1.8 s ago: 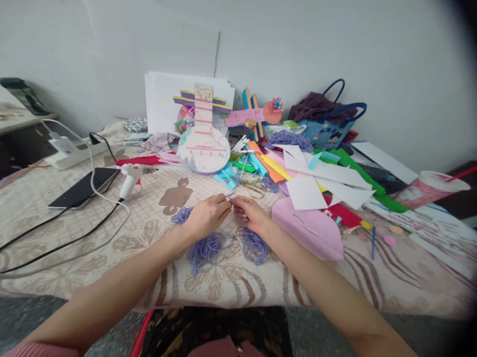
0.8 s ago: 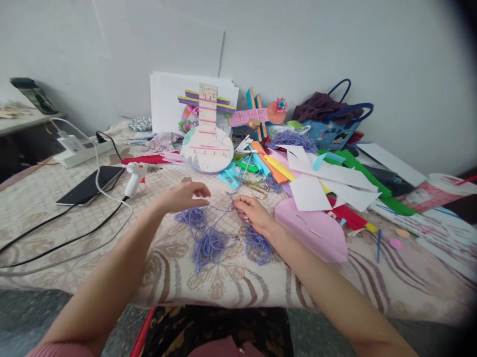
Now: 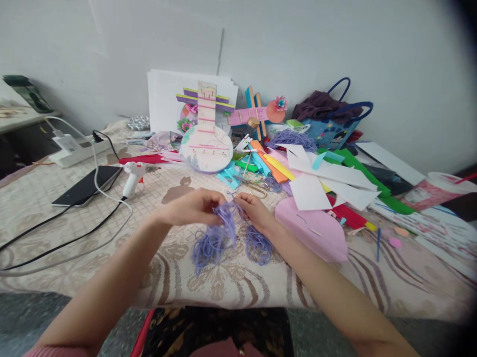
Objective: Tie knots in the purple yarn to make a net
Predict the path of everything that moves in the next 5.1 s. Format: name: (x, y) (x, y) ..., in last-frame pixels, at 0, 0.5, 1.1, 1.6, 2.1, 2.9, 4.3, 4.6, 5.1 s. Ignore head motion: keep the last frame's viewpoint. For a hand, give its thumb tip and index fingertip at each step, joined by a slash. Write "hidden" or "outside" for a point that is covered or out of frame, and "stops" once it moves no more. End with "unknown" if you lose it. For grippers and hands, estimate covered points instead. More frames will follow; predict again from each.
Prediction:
purple yarn bundle: (226, 219) (236, 253) stops
purple yarn bundle: (209, 247) (208, 247) (203, 229) stops
purple yarn bundle: (257, 246) (257, 246) (257, 246) (257, 246) (257, 246) (257, 246) (257, 246) (257, 246) (264, 213)
left hand: (222, 224)/(223, 218) (203, 238)/(211, 231) (231, 204)/(232, 203) (229, 203)/(227, 206) (230, 206)/(229, 208) (229, 208)/(229, 209) (230, 203)/(225, 206) (231, 200)/(225, 203) (227, 200)/(223, 201)
right hand: (234, 201)/(234, 206) (234, 201)/(234, 207) (232, 204)/(233, 210) (233, 206)/(231, 211) (234, 208)/(232, 212) (235, 209)/(235, 213) (228, 219)/(225, 220) (237, 216)/(234, 212) (270, 211)/(269, 211)

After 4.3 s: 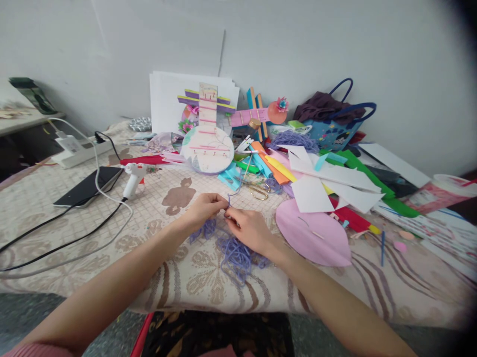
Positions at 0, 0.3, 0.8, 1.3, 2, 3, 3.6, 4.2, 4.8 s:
purple yarn bundle: (237, 256) (237, 256) (237, 256) (239, 254) (268, 243) stops
purple yarn bundle: (260, 258) (260, 258) (264, 216) (210, 256) stops
right hand: (229, 221)/(225, 222) (238, 218)/(234, 214) (271, 213)/(270, 213) (241, 252)/(239, 231) (252, 200)/(248, 204) (232, 205)/(233, 209) (231, 209)/(232, 213) (232, 211)/(232, 214) (233, 204)/(236, 208)

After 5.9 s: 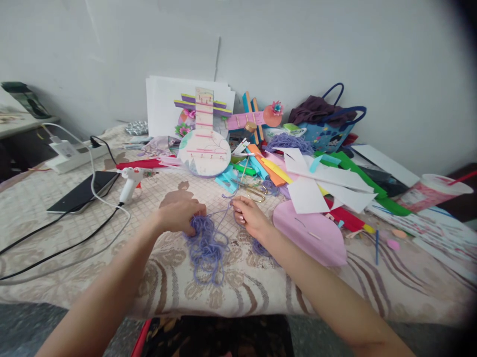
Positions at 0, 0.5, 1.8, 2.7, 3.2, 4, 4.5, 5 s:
purple yarn bundle: (200, 227) (221, 222) (249, 262) stops
purple yarn bundle: (207, 259) (207, 259) (207, 259) (207, 259) (207, 259) (207, 259) (208, 257) (195, 242)
braided purple yarn cord: (229, 198) (230, 197) (226, 201) (225, 201) (225, 200) (225, 199) (224, 198) (220, 194)
left hand: (194, 229)/(200, 221) (218, 220)/(216, 211) (229, 206)/(225, 210) (229, 205)/(223, 210) (228, 203)/(224, 207) (228, 201)/(222, 205) (227, 201)/(223, 205) (221, 195)/(217, 200)
right hand: (232, 203)/(236, 206) (232, 202)/(235, 204) (231, 208)/(230, 211) (235, 207)/(232, 209) (229, 216)/(226, 218) (259, 230)/(253, 220) (221, 267)/(213, 248) (208, 236)/(197, 226)

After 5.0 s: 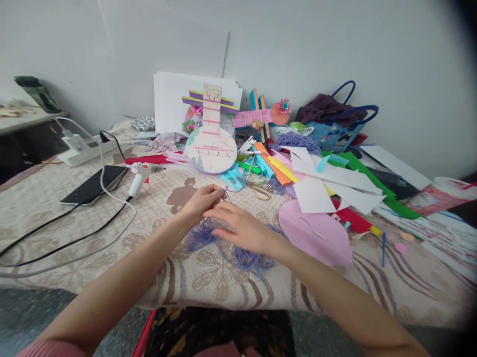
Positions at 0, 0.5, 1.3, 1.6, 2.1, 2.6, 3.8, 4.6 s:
purple yarn bundle: (275, 232) (275, 232) (274, 237) (278, 195) (253, 203) (224, 202) (226, 244) (226, 244)
purple yarn bundle: (251, 259) (248, 255) (255, 253) (255, 253) (255, 253) (255, 253) (252, 251) (261, 235)
right hand: (216, 231)/(206, 221) (242, 254)/(242, 259) (277, 239)/(273, 234) (282, 198)/(281, 191) (256, 205)/(255, 204) (232, 207)/(232, 204) (259, 264)/(246, 240) (248, 204)/(243, 201)

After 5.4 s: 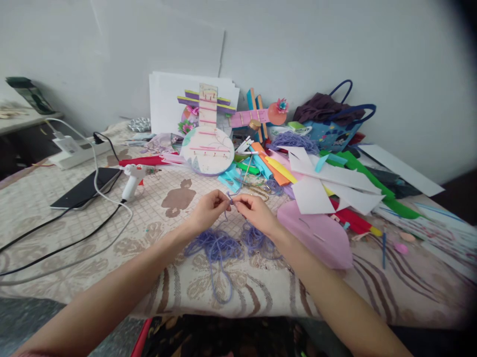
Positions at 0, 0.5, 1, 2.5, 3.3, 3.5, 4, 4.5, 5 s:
purple yarn bundle: (221, 249) (221, 249) (221, 249) (221, 249) (221, 249) (221, 249) (225, 247) (191, 241) (191, 241)
purple yarn bundle: (198, 243) (198, 243) (198, 243) hidden (201, 234) (192, 206) (254, 264) stops
left hand: (229, 203)/(228, 205) (232, 202)/(229, 206) (232, 203)/(230, 207) (235, 214)/(236, 218) (193, 227)/(207, 224) (191, 210)/(200, 204) (217, 250)/(229, 233) (223, 207)/(224, 205) (232, 204)/(229, 207)
right hand: (235, 205)/(231, 207) (236, 204)/(232, 205) (234, 205)/(234, 209) (235, 205)/(240, 210) (236, 202)/(238, 207) (236, 202)/(238, 207) (238, 202)/(240, 208) (235, 203)/(237, 209) (235, 206)/(234, 211)

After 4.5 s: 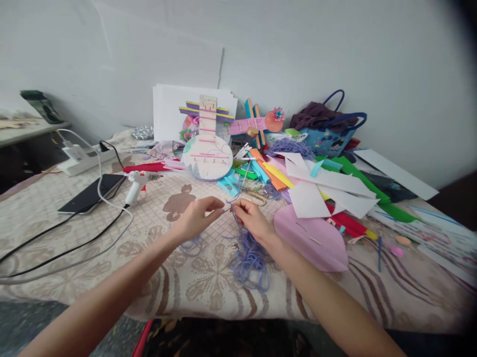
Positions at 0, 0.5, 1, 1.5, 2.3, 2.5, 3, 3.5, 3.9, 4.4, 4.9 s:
purple yarn bundle: (250, 241) (250, 241) (250, 241) (250, 241) (250, 241) (250, 241) (252, 238) (254, 237) (269, 200) (221, 228) (206, 256)
right hand: (233, 207)/(234, 213) (233, 210)/(233, 215) (232, 214)/(231, 218) (232, 216)/(230, 218) (236, 212)/(232, 212) (232, 216)/(228, 219) (226, 229)/(223, 234) (264, 239)/(257, 232) (273, 197)/(275, 193) (242, 219)/(237, 215) (262, 251)/(257, 251)

